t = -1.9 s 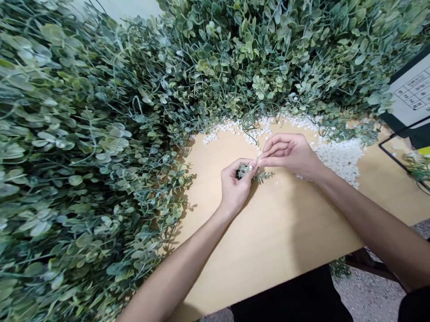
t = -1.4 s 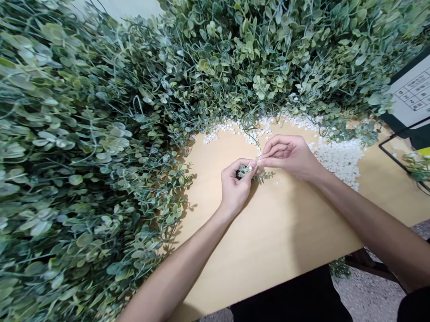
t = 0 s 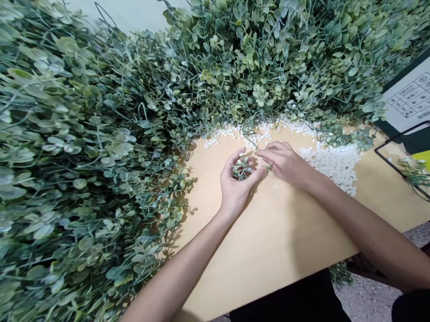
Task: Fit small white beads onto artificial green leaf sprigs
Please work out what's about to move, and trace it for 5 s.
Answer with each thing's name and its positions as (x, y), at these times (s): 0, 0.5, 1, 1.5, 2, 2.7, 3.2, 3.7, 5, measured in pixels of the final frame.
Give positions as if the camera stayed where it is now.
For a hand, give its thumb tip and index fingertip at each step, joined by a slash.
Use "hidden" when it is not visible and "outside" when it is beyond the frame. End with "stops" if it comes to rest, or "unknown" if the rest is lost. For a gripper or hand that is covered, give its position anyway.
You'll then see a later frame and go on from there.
small white bead: hidden hidden (262, 157) (261, 159) (260, 161) (260, 161) (257, 163) (255, 165) hidden
left hand: (266, 171)/(247, 153) (273, 175)/(249, 177) (260, 166)/(259, 166) (257, 163)/(258, 175) (258, 163)/(258, 178) (257, 163)/(258, 177) (256, 164)/(256, 178) (255, 164)/(255, 175) (252, 161)/(259, 155)
right hand: (268, 159)/(254, 155) (268, 155)/(259, 157) (262, 156)/(265, 148) (263, 162)/(262, 150) (261, 164)/(261, 154) (260, 164)/(261, 155) (257, 169)/(262, 159) (255, 169)/(261, 163) unknown

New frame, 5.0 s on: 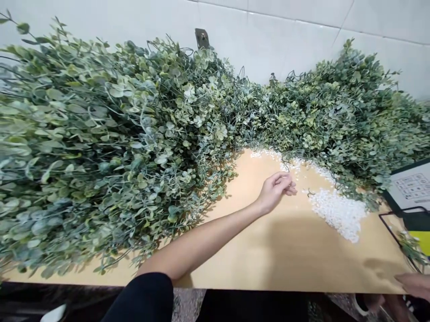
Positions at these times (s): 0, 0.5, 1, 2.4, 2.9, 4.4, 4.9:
green leaf sprig: hidden (216, 171) (242, 127) (287, 181) (287, 183) stops

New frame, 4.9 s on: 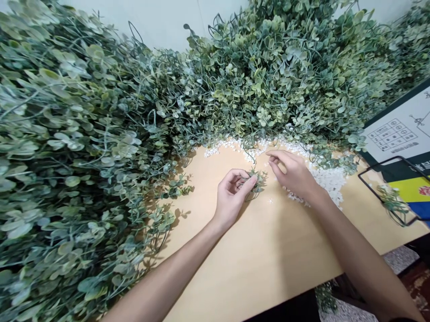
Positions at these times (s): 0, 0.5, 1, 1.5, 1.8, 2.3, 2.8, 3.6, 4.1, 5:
green leaf sprig: (255, 182) (257, 185) (258, 187) (258, 192) (258, 192) (257, 192) (257, 191) (256, 194) (255, 195) (255, 181)
small white bead: hidden (260, 169) (262, 169) (255, 173) (255, 175) (256, 173) (255, 174) (252, 175) hidden hidden
left hand: (255, 180)/(248, 180) (261, 183)/(257, 176) (254, 177)/(251, 175) (255, 178)/(253, 180) (255, 177)/(253, 180) (252, 177)/(251, 182) (252, 177)/(251, 182) (250, 175)/(251, 179) (249, 175)/(250, 180) (264, 185)/(252, 173)
right hand: (273, 162)/(265, 157) (262, 171)/(264, 158) (262, 167)/(263, 162) (254, 174)/(259, 167) (255, 175)/(258, 165) (257, 175)/(259, 165) (255, 177)/(259, 167) (252, 179)/(259, 171) (249, 182)/(256, 174) (273, 162)/(265, 161)

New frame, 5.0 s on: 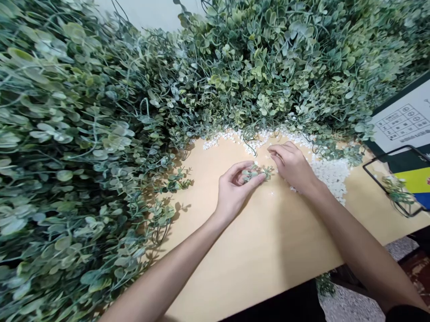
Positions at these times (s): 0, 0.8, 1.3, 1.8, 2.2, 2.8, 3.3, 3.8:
green leaf sprig: (256, 174) (250, 176) (252, 177) (251, 178) (253, 184) stops
left hand: (265, 177)/(252, 166) (262, 176)/(253, 176) (260, 173)/(254, 171) (252, 169)/(254, 177) (256, 171)/(254, 189) (254, 172)/(251, 188) stops
right hand: (274, 154)/(266, 153) (262, 164)/(265, 155) (263, 163)/(263, 157) (262, 162)/(262, 158) (261, 164)/(260, 159) (259, 167)/(258, 162) stops

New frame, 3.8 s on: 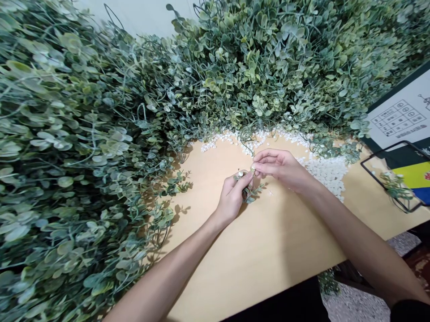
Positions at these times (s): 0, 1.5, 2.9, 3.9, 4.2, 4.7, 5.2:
green leaf sprig: (251, 187) (250, 187) (247, 185) (245, 185) (245, 186) (247, 189) (242, 176)
left hand: (251, 172)/(248, 189) (251, 172)/(248, 187) (248, 169)/(246, 179) (246, 169)/(245, 179) (246, 170)/(245, 180) (248, 170)/(245, 181) (262, 178)/(244, 178)
right hand: (255, 167)/(254, 163) (255, 167)/(254, 163) (252, 174)/(255, 161) (248, 172)/(255, 163) (248, 171)/(255, 166) (248, 173)/(253, 167) (281, 140)/(284, 138)

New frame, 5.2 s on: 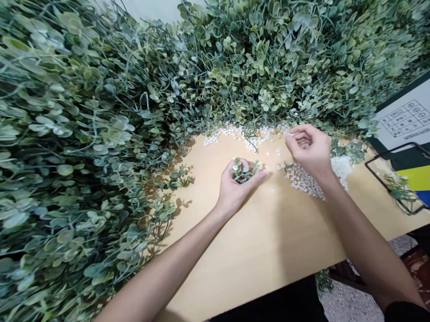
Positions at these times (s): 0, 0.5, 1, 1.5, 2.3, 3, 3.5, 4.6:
left hand: (266, 174)/(247, 173) (261, 169)/(250, 169) (262, 169)/(256, 169) (265, 170)/(256, 170) (261, 166)/(257, 164) (259, 165)/(258, 163) (261, 169)/(258, 169) (263, 170)/(262, 174)
right hand: (287, 137)/(289, 135) (280, 159)/(275, 157) (294, 155)/(290, 157) (293, 172)/(292, 172) (275, 171)/(271, 172) (264, 173)/(268, 167) (263, 178)/(268, 168) (266, 176)/(263, 169)

